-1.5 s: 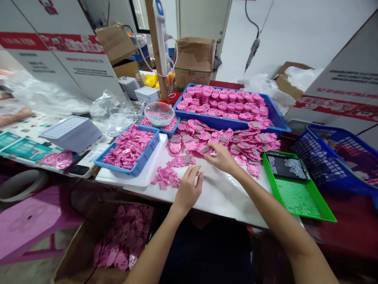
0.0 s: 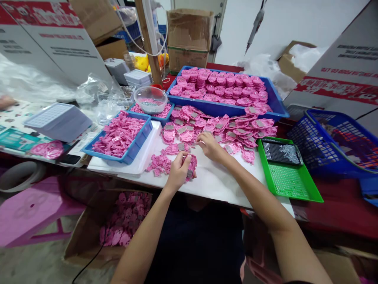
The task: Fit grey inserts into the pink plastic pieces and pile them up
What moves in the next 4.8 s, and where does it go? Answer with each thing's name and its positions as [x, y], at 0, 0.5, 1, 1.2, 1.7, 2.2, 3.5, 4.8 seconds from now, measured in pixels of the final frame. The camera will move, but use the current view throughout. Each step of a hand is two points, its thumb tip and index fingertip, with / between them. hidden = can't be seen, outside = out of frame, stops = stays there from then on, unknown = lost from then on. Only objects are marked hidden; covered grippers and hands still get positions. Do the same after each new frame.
small pink plastic part: hidden hidden hidden hidden hidden [163, 148] [205, 157] [196, 157]
left hand: [192, 155]/[191, 158] [197, 159]/[196, 163] [197, 161]/[197, 166] [198, 160]/[198, 165] [194, 165]/[195, 171] [196, 161]/[198, 164] [186, 152]/[186, 148] [191, 156]/[197, 157]
right hand: [197, 143]/[196, 146] [196, 156]/[193, 160] [197, 157]/[194, 160] [197, 157]/[195, 159] [162, 159]/[162, 158] [165, 152]/[164, 151] [203, 156]/[202, 154] [197, 159]/[194, 154]

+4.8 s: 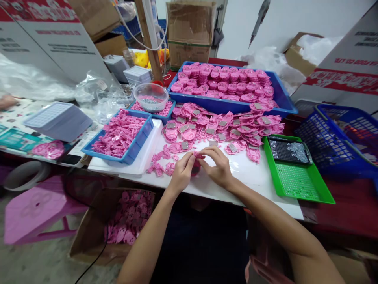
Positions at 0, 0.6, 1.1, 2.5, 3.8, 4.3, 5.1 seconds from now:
pink plastic shell with grey insert: [196, 163] [198, 158] [198, 161] [225, 115] hidden hidden hidden
pink plastic shell with grey insert: hidden hidden hidden hidden [206, 126] [205, 159] [198, 166]
left hand: [194, 156]/[200, 156] [195, 160]/[198, 155] [195, 161]/[197, 157] [200, 162]/[201, 158] [200, 161]/[202, 160] [196, 158]/[198, 149] [197, 157]/[196, 155]
right hand: [200, 159]/[197, 154] [203, 160]/[197, 152] [202, 161]/[197, 159] [227, 111]/[227, 108] [201, 129]/[202, 117] [215, 161]/[203, 148] [206, 145]/[205, 145]

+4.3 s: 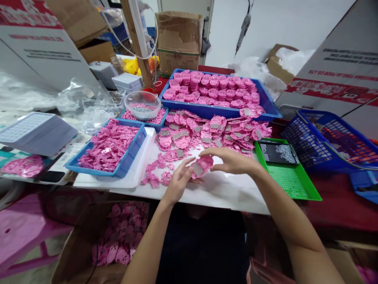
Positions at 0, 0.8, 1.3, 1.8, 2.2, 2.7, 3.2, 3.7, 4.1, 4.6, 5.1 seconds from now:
pink plastic shell with grey insert: [201, 166] [194, 174] [196, 175] [193, 178] [189, 178] [194, 187] [193, 176] [192, 176] [192, 175] [197, 177] [198, 179]
small pink plastic part: hidden hidden hidden hidden hidden hidden hidden [209, 169] [207, 172] [196, 165] [197, 167]
left hand: [192, 166]/[193, 156] [193, 164]/[192, 163] [195, 168]/[197, 165] [198, 172]/[193, 172] [193, 168]/[188, 164] [200, 181]/[198, 176] [195, 166]/[189, 161] [194, 168]/[187, 162] [191, 167]/[187, 160] unknown
right hand: [211, 168]/[199, 155] [201, 152]/[200, 152] [199, 162]/[196, 166] [196, 164]/[197, 170] [197, 152]/[195, 156] [172, 165]/[174, 165] [210, 168]/[204, 168] [209, 170]/[207, 169] [211, 175]/[205, 172] [202, 171]/[198, 168] [202, 175]/[198, 171]

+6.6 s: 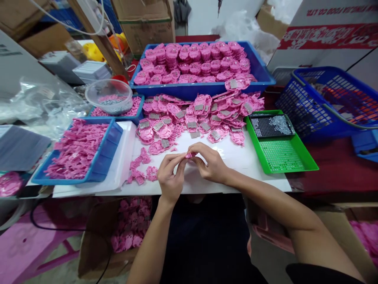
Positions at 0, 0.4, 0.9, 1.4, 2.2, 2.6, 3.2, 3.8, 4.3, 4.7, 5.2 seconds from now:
pink plastic shell with grey insert: [190, 157] [185, 156] [187, 154] [215, 94] hidden hidden hidden hidden hidden hidden hidden
pink plastic shell with grey insert: hidden hidden hidden hidden hidden [177, 106] [179, 164] [179, 165] [177, 161] [182, 163] [185, 168]
left hand: [185, 159]/[187, 154] [181, 158]/[181, 154] [181, 156]/[181, 150] [184, 155]/[188, 154] [186, 155]/[190, 153] [178, 151]/[178, 144] [179, 155]/[174, 145] [179, 157]/[175, 145] [181, 156]/[174, 144] [188, 162]/[183, 149] [189, 162]/[188, 159]
right hand: [193, 156]/[189, 156] [191, 158]/[183, 152] [193, 156]/[184, 147] [214, 91]/[213, 85] [190, 126]/[187, 124] [174, 112]/[175, 97] [202, 135]/[196, 133] [206, 135]/[201, 134] [197, 144]/[191, 142] [187, 151]/[182, 153] [189, 155]/[187, 158]

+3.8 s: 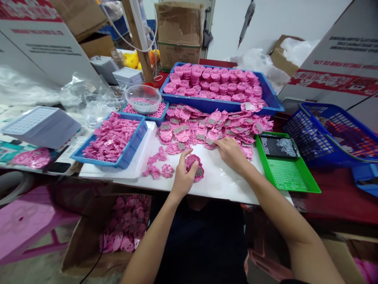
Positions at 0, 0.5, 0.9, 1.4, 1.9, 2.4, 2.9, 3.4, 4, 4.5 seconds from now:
pink plastic shell with grey insert: [194, 168] [193, 164] [198, 167] [200, 171] [198, 172] [197, 173] [201, 185] [192, 176] [192, 164] [192, 163]
left hand: [196, 161]/[192, 150] [197, 161]/[192, 149] [203, 166]/[200, 154] [205, 167]/[203, 164] [201, 161]/[199, 165] [199, 161]/[197, 165] [207, 176]/[204, 178] [193, 163]/[193, 165] [186, 154]/[186, 150] [187, 155]/[186, 149]
right hand: [219, 146]/[214, 144] [212, 152]/[207, 150] [204, 156]/[199, 158] [205, 160]/[202, 162] [201, 160]/[201, 161] [175, 159]/[172, 160] [173, 168]/[171, 166] [184, 163]/[183, 163] [199, 165]/[200, 164] [199, 155]/[198, 151]

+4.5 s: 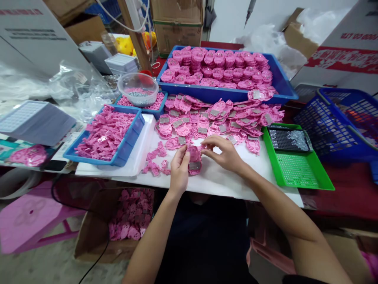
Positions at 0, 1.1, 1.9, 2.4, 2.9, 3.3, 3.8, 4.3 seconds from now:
pink plastic shell with grey insert: [194, 160] [195, 153] [200, 155] [199, 157] [196, 158] [206, 147] [205, 133] hidden
left hand: [188, 151]/[188, 145] [193, 155]/[194, 148] [194, 158]/[194, 152] [198, 162]/[191, 149] [195, 160]/[192, 154] [202, 159]/[192, 144] [204, 159]/[205, 153] [201, 157]/[204, 153]
right hand: [202, 152]/[200, 147] [199, 155]/[194, 149] [201, 156]/[196, 154] [204, 158]/[196, 154] [202, 158]/[197, 157] [212, 141]/[207, 132] [204, 142]/[200, 134] [195, 126]/[194, 125]

